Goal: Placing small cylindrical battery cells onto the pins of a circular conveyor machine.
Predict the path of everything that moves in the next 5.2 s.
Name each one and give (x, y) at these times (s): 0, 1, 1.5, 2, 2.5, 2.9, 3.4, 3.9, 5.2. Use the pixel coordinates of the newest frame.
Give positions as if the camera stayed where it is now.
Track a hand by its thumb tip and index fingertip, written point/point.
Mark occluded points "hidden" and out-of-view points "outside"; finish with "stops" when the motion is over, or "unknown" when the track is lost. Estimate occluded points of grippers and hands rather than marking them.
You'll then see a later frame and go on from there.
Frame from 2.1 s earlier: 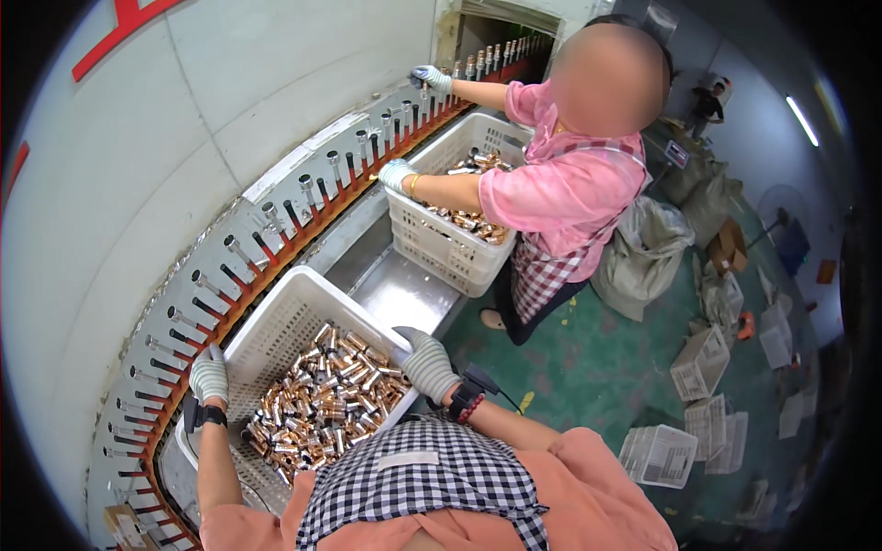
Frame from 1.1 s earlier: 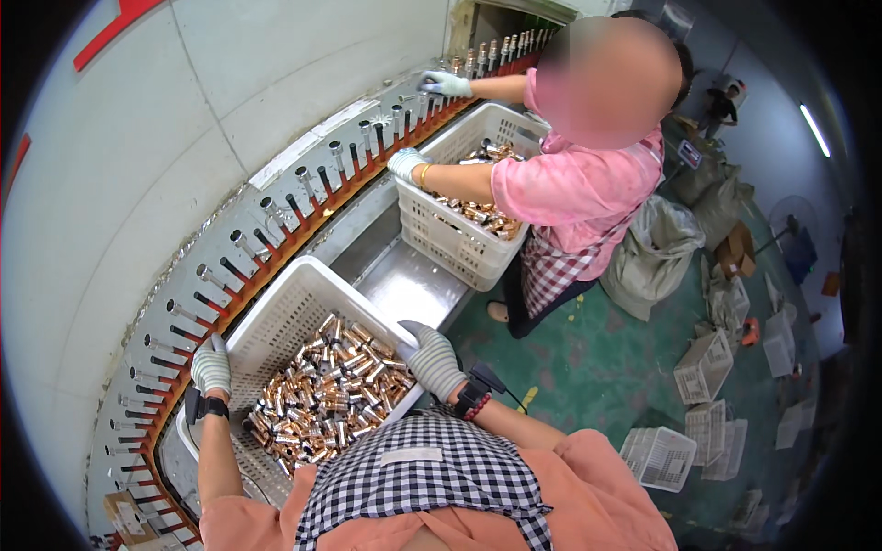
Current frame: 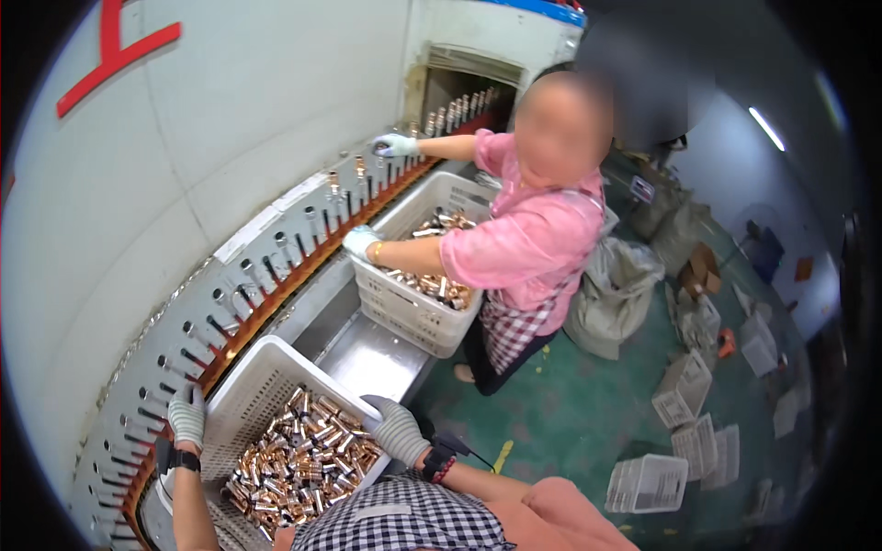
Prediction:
shiny copper-colored cylinder: (333, 183) (304, 200) (302, 304) hidden hidden hidden hidden hidden hidden
left hand: (194, 387)/(193, 388) (312, 215)/(300, 182) (321, 318)/(314, 317) (270, 349)/(256, 347) (291, 252)/(291, 248) (303, 180)/(297, 171) (331, 164)/(325, 152) (332, 230)/(331, 224) (263, 333)/(262, 330)

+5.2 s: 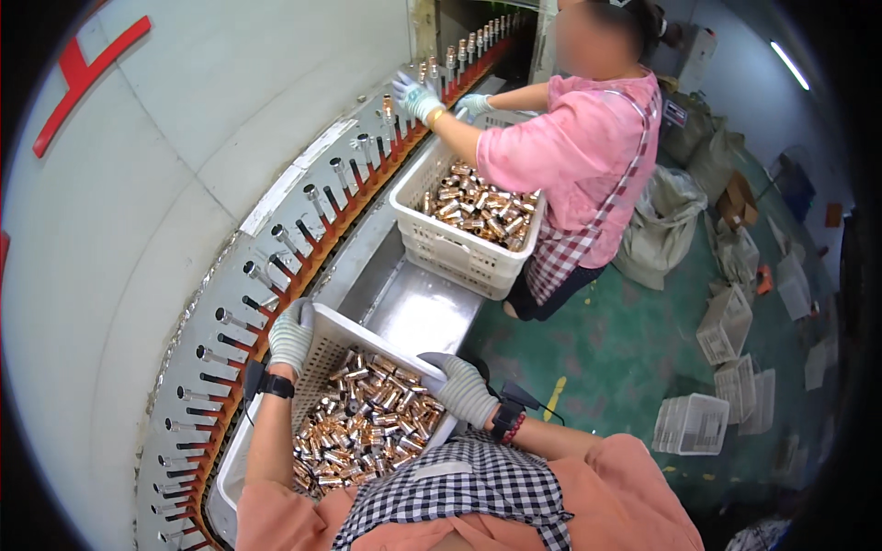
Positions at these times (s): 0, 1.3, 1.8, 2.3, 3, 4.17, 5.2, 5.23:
left hand: (304, 305)/(302, 303) (363, 230)/(356, 257) (240, 389)/(243, 397) (229, 396)/(229, 401) (222, 410)/(226, 416) (216, 428)/(228, 436) (218, 425)/(225, 435) (219, 419)/(227, 429)
right hand: (425, 379)/(423, 358) (425, 381)/(419, 361) (424, 371)/(422, 352) (416, 292)/(410, 305) (307, 159)/(301, 167) (287, 447)/(301, 442) (348, 132)/(345, 124) (350, 122)/(347, 114)

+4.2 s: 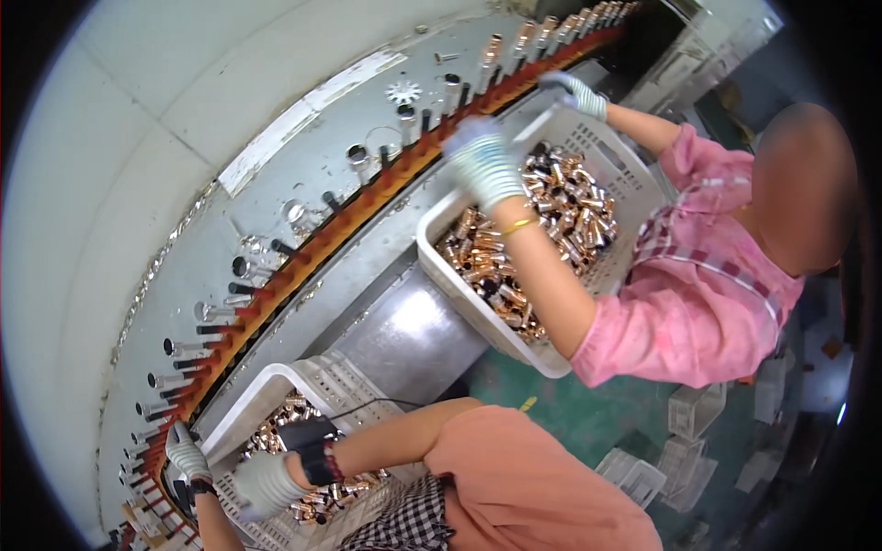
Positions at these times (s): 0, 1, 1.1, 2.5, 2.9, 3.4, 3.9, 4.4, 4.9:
shiny copper-colored cylinder: hidden hidden hidden (467, 171) (467, 171) (467, 171) (267, 207) hidden hidden
right hand: (249, 506)/(261, 493) (392, 104)/(392, 84) (401, 87)/(400, 69) (279, 447)/(285, 432) (374, 224)/(346, 235) (430, 162)/(424, 154) (350, 88)/(349, 108) (272, 411)/(269, 387) (488, 62)/(488, 60)

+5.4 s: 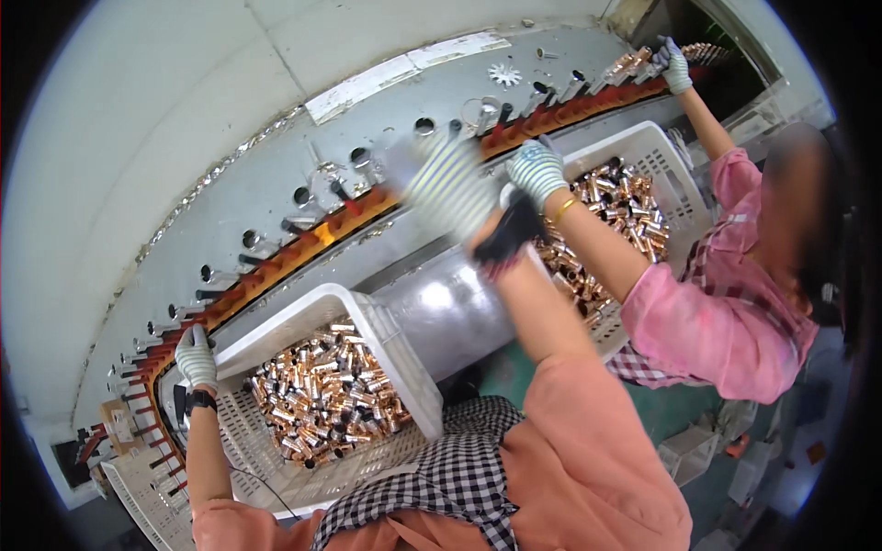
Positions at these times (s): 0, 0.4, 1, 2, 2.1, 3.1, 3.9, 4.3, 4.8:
shiny copper-colored cylinder: hidden hidden hidden hidden hidden (413, 150) (400, 115) hidden hidden
left hand: (197, 323)/(207, 333) (198, 321)/(208, 330) (204, 313)/(202, 316) (207, 304)/(210, 310) (207, 304)/(210, 308) (233, 294)/(231, 289) (430, 132)/(420, 79) (381, 247)/(377, 231) (313, 416)/(308, 402)
right hand: (398, 171)/(399, 160) (399, 208)/(389, 183) (557, 37)/(545, 40) (436, 413)/(444, 382) (435, 411)/(443, 381) (401, 445)/(394, 437) (403, 456)/(395, 443) stops

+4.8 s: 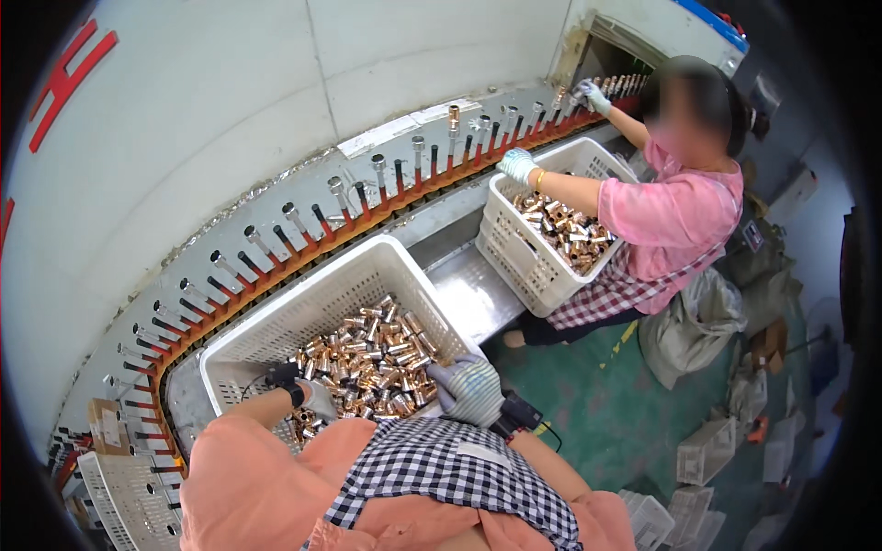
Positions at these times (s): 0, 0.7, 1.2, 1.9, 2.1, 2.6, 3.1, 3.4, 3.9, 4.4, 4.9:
shiny copper-colored cylinder: (453, 117) (395, 128) hidden hidden hidden hidden hidden hidden hidden hidden hidden
shiny copper-colored cylinder: (558, 99) (558, 99) (558, 99) (477, 123) (446, 188) hidden hidden hidden hidden hidden hidden
shiny copper-colored cylinder: hidden hidden (539, 81) (539, 81) (539, 81) (539, 81) (539, 81) (466, 102) (442, 207) hidden hidden
left hand: (334, 415)/(327, 406) (397, 116)/(393, 108) (438, 106)/(433, 101) (476, 129)/(467, 131) (436, 189)/(430, 199) (403, 239)/(403, 244) (434, 126)/(421, 101) (459, 127)/(455, 109) (434, 247)/(429, 244) (376, 250)/(360, 250) (378, 251)/(363, 248)

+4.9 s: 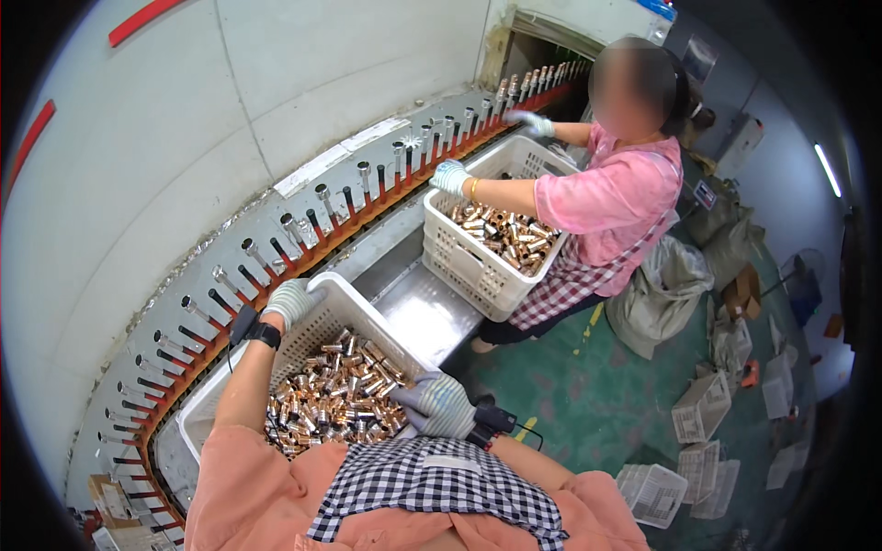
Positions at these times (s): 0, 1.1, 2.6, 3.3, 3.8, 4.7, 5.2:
left hand: (325, 292)/(311, 290) (327, 284)/(313, 287) (328, 261)/(318, 275) (328, 258)/(316, 270) (328, 261)/(318, 275) (343, 234)/(344, 241) (394, 135)/(383, 120)
right hand: (410, 407)/(397, 396) (425, 376)/(420, 346) (421, 371)/(421, 349) (422, 371)/(421, 349) (420, 374)/(420, 352) (421, 373)/(419, 353) (419, 379)/(414, 360)

